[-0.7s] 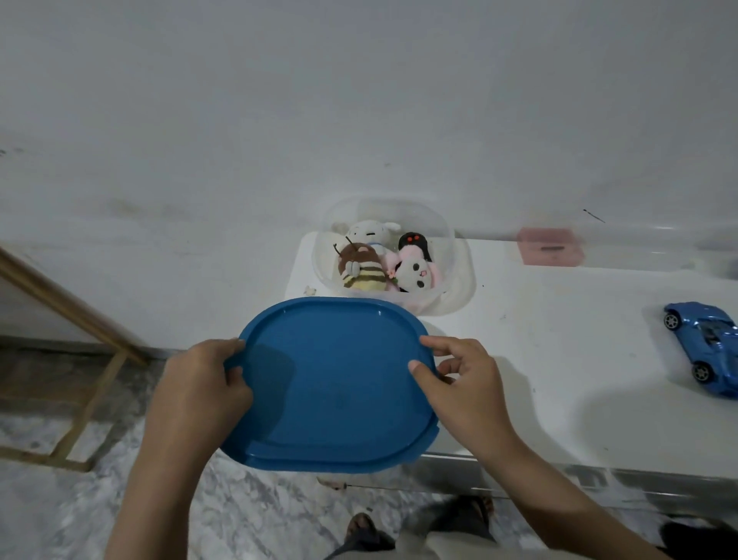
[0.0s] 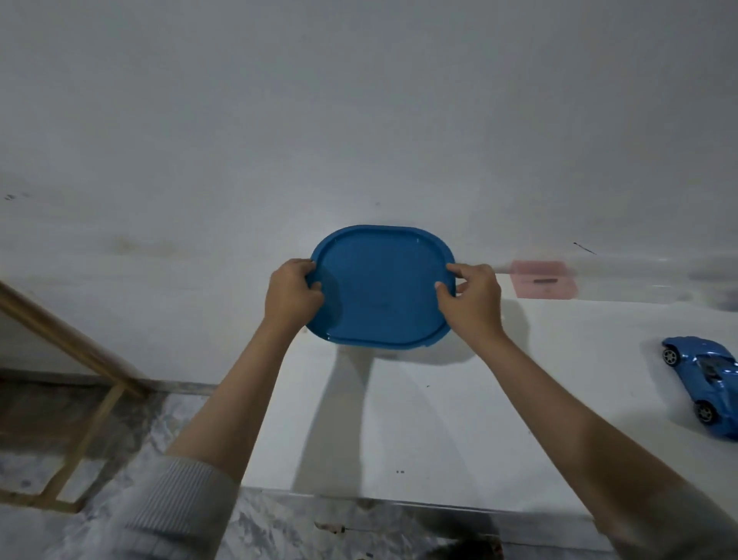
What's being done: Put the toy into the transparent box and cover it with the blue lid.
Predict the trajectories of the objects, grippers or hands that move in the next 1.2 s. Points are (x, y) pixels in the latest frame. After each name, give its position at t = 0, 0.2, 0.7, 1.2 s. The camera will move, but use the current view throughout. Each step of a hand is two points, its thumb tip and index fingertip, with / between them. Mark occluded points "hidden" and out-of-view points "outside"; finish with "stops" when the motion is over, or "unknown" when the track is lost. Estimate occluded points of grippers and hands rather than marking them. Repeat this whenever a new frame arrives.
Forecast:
left hand: (310, 286)/(316, 279) (313, 279)/(318, 264) (311, 281)/(312, 262) (348, 265)/(335, 238)
right hand: (438, 283)/(448, 264) (434, 279)/(441, 263) (431, 275)/(438, 262) (383, 269)/(398, 237)

